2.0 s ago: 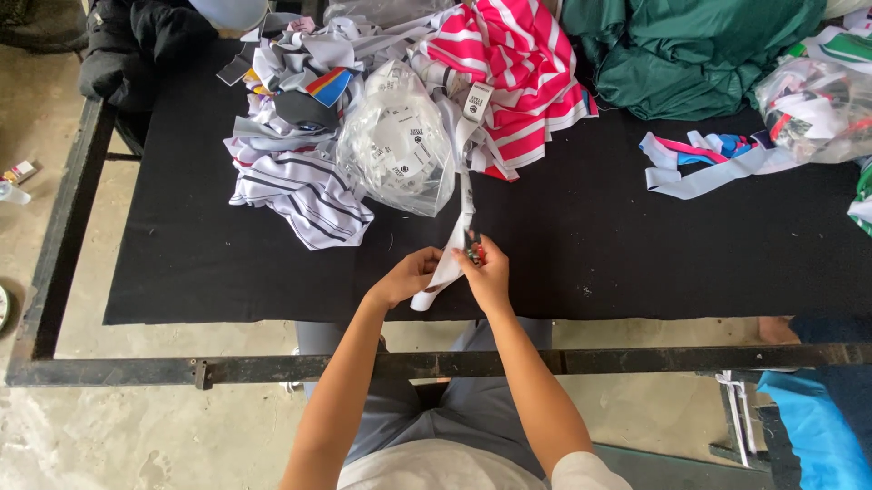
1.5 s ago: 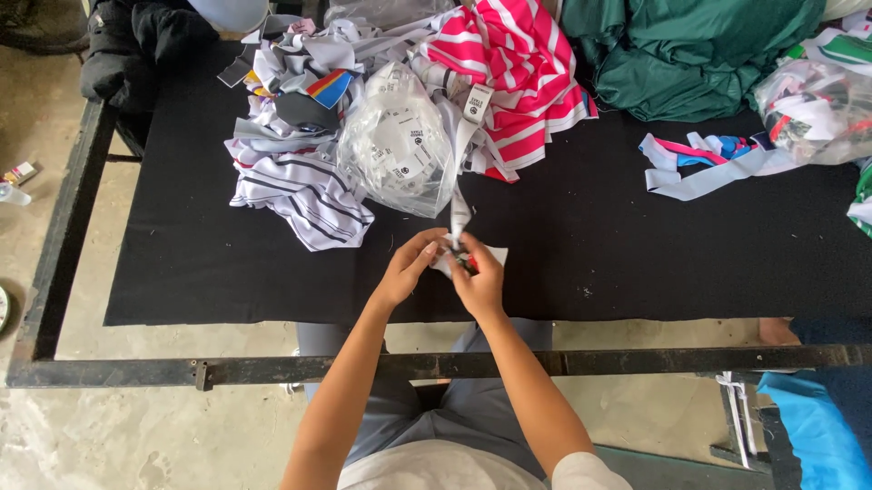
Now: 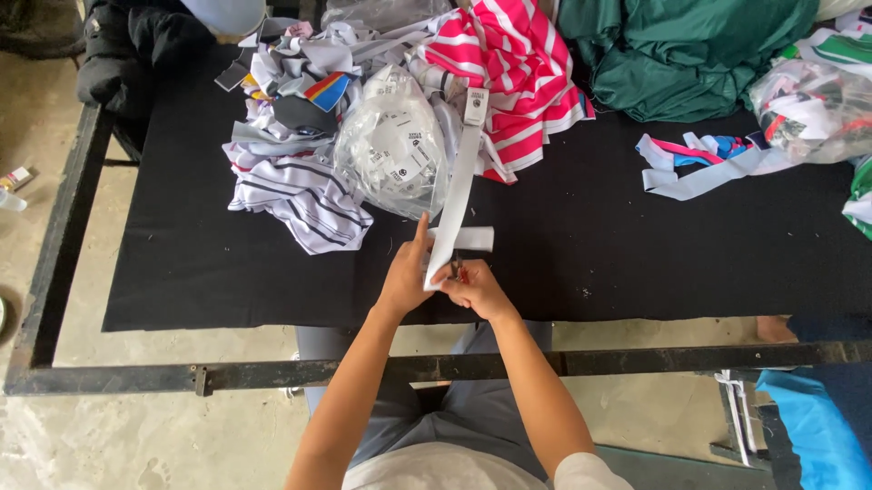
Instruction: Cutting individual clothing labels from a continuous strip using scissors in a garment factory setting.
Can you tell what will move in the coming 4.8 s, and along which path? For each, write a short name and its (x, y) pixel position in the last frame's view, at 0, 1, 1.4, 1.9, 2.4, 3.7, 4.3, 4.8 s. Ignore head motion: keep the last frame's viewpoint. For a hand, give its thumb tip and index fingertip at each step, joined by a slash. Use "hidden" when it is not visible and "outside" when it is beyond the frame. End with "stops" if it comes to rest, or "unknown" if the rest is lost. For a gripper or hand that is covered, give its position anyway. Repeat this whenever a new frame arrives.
white printed label strip: (446, 238) (469, 235) (508, 215) (466, 222) (442, 227) (462, 251) (467, 253) (463, 245)
red and green thread snips: (458, 271) (528, 242) (570, 250) (475, 258) (494, 216) (496, 224) stops
left hand: (445, 273)/(423, 215) (436, 257)/(421, 217) (315, 232)/(301, 226) (457, 268)/(445, 231) (440, 260)/(421, 230) (444, 257)/(460, 253) (451, 282)/(452, 260) (456, 282)/(447, 274)
right hand: (439, 286)/(432, 278) (523, 239)/(514, 220) (582, 239)/(581, 221) (460, 272)/(457, 254) (467, 247)/(487, 216) (457, 264)/(464, 240) (460, 251)/(461, 233) (457, 251)/(462, 226)

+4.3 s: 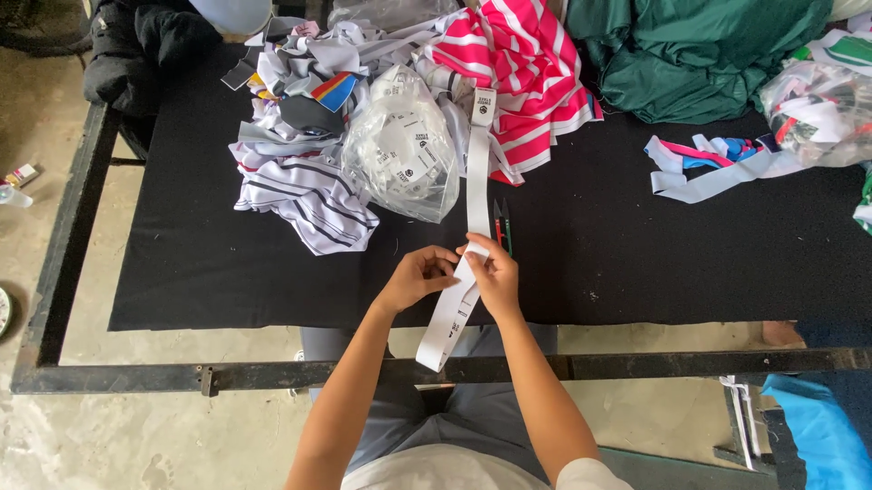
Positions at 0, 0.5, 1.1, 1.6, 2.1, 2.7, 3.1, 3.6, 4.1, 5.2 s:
white printed label strip: (474, 255) (471, 246) (462, 253) (464, 252) (479, 248) (508, 244) (474, 254) (476, 251) (470, 238) (468, 233)
left hand: (458, 284)/(459, 261) (463, 284)/(454, 275) (455, 271)/(451, 273) (455, 269)/(449, 266) (462, 297)/(462, 289) (419, 267)/(418, 238) (472, 289)/(463, 269) (468, 283)/(459, 246) (381, 241)/(382, 236) (462, 272)/(443, 255)
right hand: (467, 253)/(468, 234) (464, 253)/(469, 227) (457, 255)/(453, 235) (453, 255)/(450, 239) (481, 245)/(479, 231) (529, 234)/(534, 221) (476, 248)/(474, 237) (468, 260)/(468, 255) (525, 251)/(531, 246) (469, 263)/(480, 227)

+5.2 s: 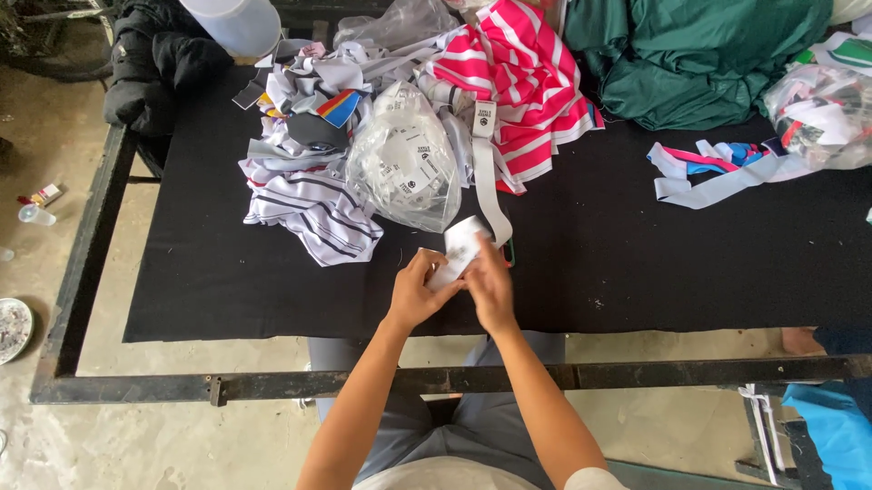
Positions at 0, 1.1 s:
white printed label strip: (467, 242) (492, 243)
left hand: (462, 281)/(443, 265) (410, 245)/(422, 251)
right hand: (469, 272)/(479, 236) (561, 246)/(565, 224)

